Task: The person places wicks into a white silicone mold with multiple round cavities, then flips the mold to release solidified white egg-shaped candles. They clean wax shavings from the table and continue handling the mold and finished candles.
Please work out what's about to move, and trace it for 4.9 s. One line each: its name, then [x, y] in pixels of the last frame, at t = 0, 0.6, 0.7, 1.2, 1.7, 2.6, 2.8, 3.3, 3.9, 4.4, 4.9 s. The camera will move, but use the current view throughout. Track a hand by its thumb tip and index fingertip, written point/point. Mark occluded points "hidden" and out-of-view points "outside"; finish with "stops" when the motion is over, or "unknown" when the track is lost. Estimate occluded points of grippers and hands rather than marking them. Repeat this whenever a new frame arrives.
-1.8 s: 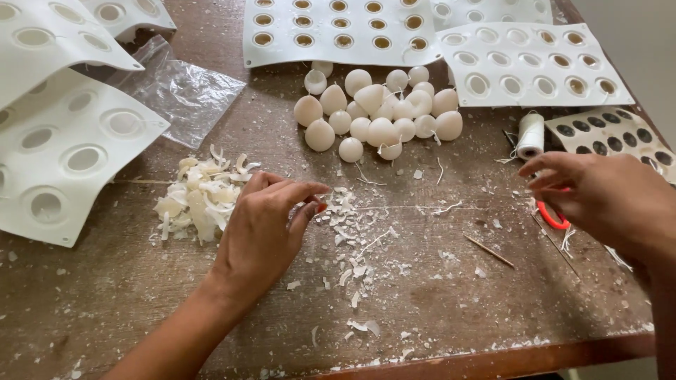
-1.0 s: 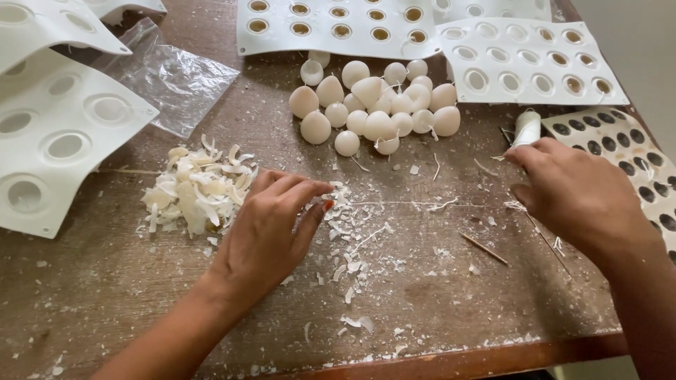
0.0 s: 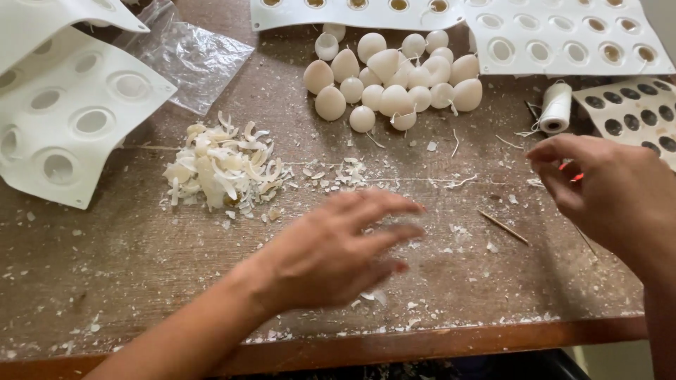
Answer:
pile of wax shavings: [224, 166] [209, 160] [217, 168] [217, 168] [227, 163] [208, 165] [228, 173] [222, 158] [223, 171] stops
left hand: [404, 263]/[419, 222] [307, 246]/[332, 189] [331, 243]/[347, 181] [435, 248]/[421, 184] [389, 211]/[337, 134] [345, 210]/[286, 120] [344, 331]/[361, 245] [290, 246]/[323, 192] [309, 321]/[338, 242] [266, 235]/[279, 219] [342, 295]/[364, 237]
right hand: [540, 170]/[536, 163] [429, 193]/[422, 187] [432, 191]/[424, 185] [451, 180]/[444, 170] [438, 197]/[428, 186] [439, 200]/[430, 193] [437, 203]/[428, 195] [431, 202]/[423, 196] [428, 213]/[420, 200] stops

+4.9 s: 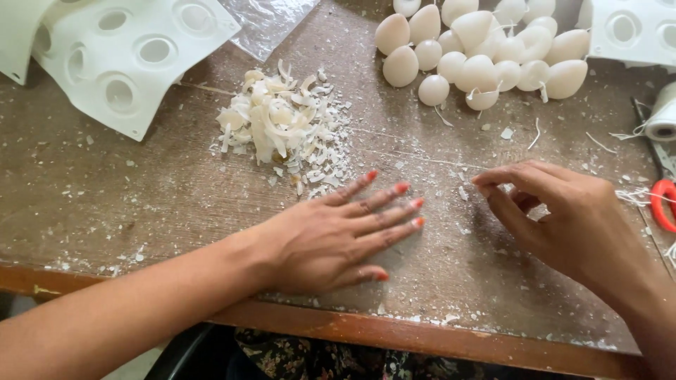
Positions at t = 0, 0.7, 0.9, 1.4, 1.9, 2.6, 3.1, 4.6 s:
pile of wax shavings: [281, 122] [281, 122] [281, 122] [281, 122] [281, 122] [281, 122] [279, 112] [294, 127]
wooden toothpick: hidden hidden [563, 224] [552, 224] hidden hidden outside outside
left hand: [382, 272]/[415, 215] [431, 311]/[493, 315] [456, 315]/[493, 315] [349, 183]/[374, 172] [469, 251]/[467, 192] [533, 218]/[514, 128] [400, 188]/[370, 103] [421, 208]/[412, 148]
right hand: [489, 202]/[485, 189] [513, 159]/[507, 146] [525, 148]/[519, 138] [571, 243]/[579, 232] [551, 208]/[559, 200] [569, 169]/[569, 135] [535, 251]/[551, 180] [488, 231]/[475, 194]

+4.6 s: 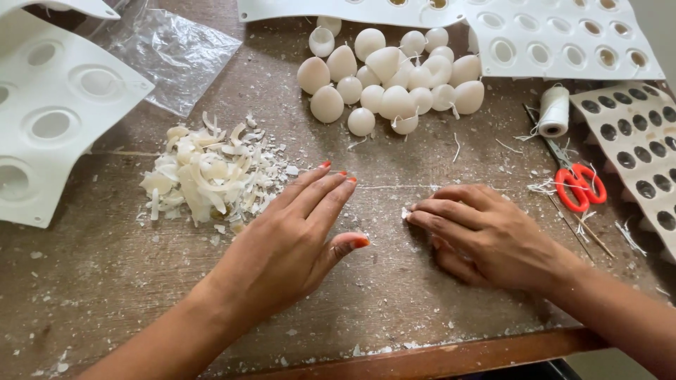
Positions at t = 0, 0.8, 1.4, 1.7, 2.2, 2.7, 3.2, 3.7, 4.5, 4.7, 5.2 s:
pile of wax shavings: [211, 172] [211, 172] [211, 172] [211, 172] [211, 172] [211, 172] [215, 192] [226, 170] [248, 192] [240, 196] [241, 194]
left hand: [364, 241]/[345, 182] [353, 221]/[348, 176] [350, 216]/[341, 162] [354, 217]/[340, 157] [134, 325]/[33, 250] [244, 337]/[168, 258] [48, 309]/[46, 301] [34, 301]/[47, 277] [226, 174]/[201, 114] [216, 227]/[178, 134] [268, 249]/[178, 138]
right hand: [430, 244]/[411, 213] [410, 295]/[362, 257] [406, 295]/[383, 224] [358, 296]/[361, 201] [370, 324]/[313, 280] [281, 347]/[223, 326] [196, 346]/[133, 321] [149, 296]/[108, 235] [249, 168]/[231, 120] [307, 213]/[285, 121] [280, 232]/[272, 133]

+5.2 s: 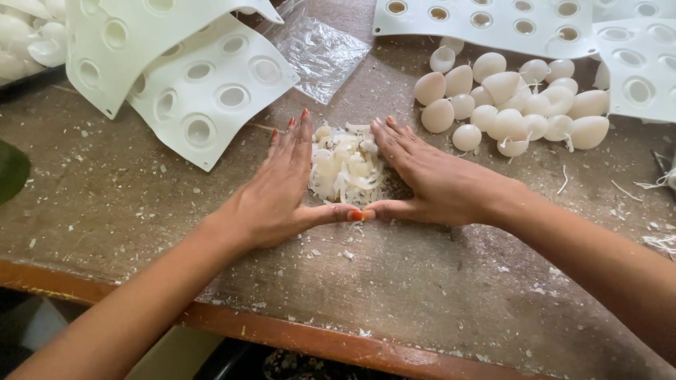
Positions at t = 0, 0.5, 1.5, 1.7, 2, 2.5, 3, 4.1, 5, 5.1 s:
white silicone mold with wax-filled cavities: [483, 18] [483, 18] [483, 18] [483, 18] outside outside hidden [619, 330] [588, 317] [586, 313]
egg-shaped wax candle: [397, 7] [397, 7] [397, 7] [399, 9] [402, 12] outside [414, 261] [415, 280] [426, 282] [420, 290]
left hand: [357, 218]/[305, 112] [392, 70]/[366, 29] [429, 106]/[417, 97] [405, 40]/[396, 25] [374, 4]/[354, 2] outside [371, 200]/[362, 202] [371, 291]/[398, 262] [380, 275]/[395, 262] [376, 280]/[403, 258]
right hand: [370, 206]/[377, 122] [453, 46]/[375, 47] [621, 170]/[619, 169] [626, 133]/[629, 134] [613, 9]/[627, 4] outside outside [435, 309]/[431, 283] [438, 312]/[441, 296] [434, 314]/[436, 301]

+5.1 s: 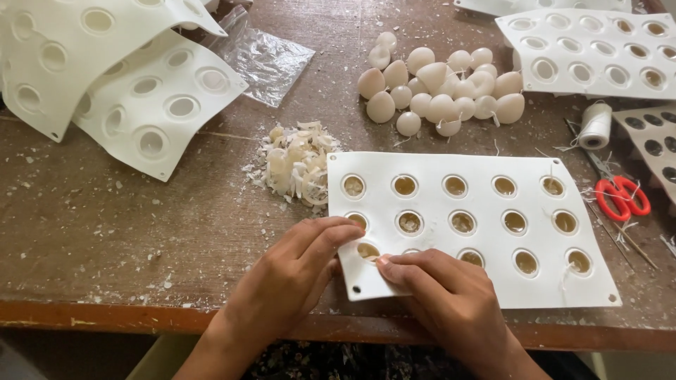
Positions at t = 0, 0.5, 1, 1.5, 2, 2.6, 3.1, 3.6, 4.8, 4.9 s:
white silicone mold with wax-filled cavities: [462, 224] [455, 224] [454, 226] [454, 228] [450, 229] [448, 231] [449, 227] stops
left hand: [335, 256]/[354, 232] [330, 264]/[356, 231] [334, 257]/[349, 235] [340, 252]/[344, 243] [335, 256]/[341, 245] [335, 263]/[339, 260] [341, 262]/[343, 254] [338, 269]/[355, 237] [339, 250]/[347, 234] [338, 250]/[350, 229]
right hand: [387, 277]/[387, 265] [375, 285]/[377, 253] [387, 285]/[391, 273] [384, 283]/[393, 288] [383, 286]/[395, 288] [389, 289]/[398, 294] [391, 289]/[402, 286] [390, 303]/[395, 294] [391, 285]/[359, 241] [388, 276]/[361, 243]

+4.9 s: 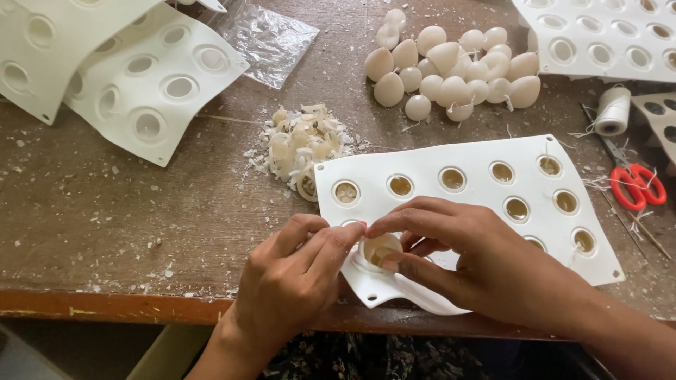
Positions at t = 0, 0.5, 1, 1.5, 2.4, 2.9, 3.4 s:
white silicone mold with wax-filled cavities: [463, 216] [456, 229] [451, 223] [451, 224] [454, 226] [456, 220] [451, 219]
egg-shaped wax candle: [382, 252] [414, 236] [420, 210] [418, 206] [430, 185] [502, 116] [482, 121]
left hand: [343, 243]/[357, 221] [341, 266]/[364, 243] [346, 293]/[369, 267] [345, 307]/[357, 284] [352, 212]/[371, 188] [315, 196]/[299, 217] [323, 194]/[316, 190]
right hand: [396, 271]/[367, 236] [426, 235]/[405, 226] [430, 204]/[408, 199] [427, 198]/[405, 195] [453, 189]/[421, 169] [525, 119]/[497, 106] [486, 126]/[479, 108]

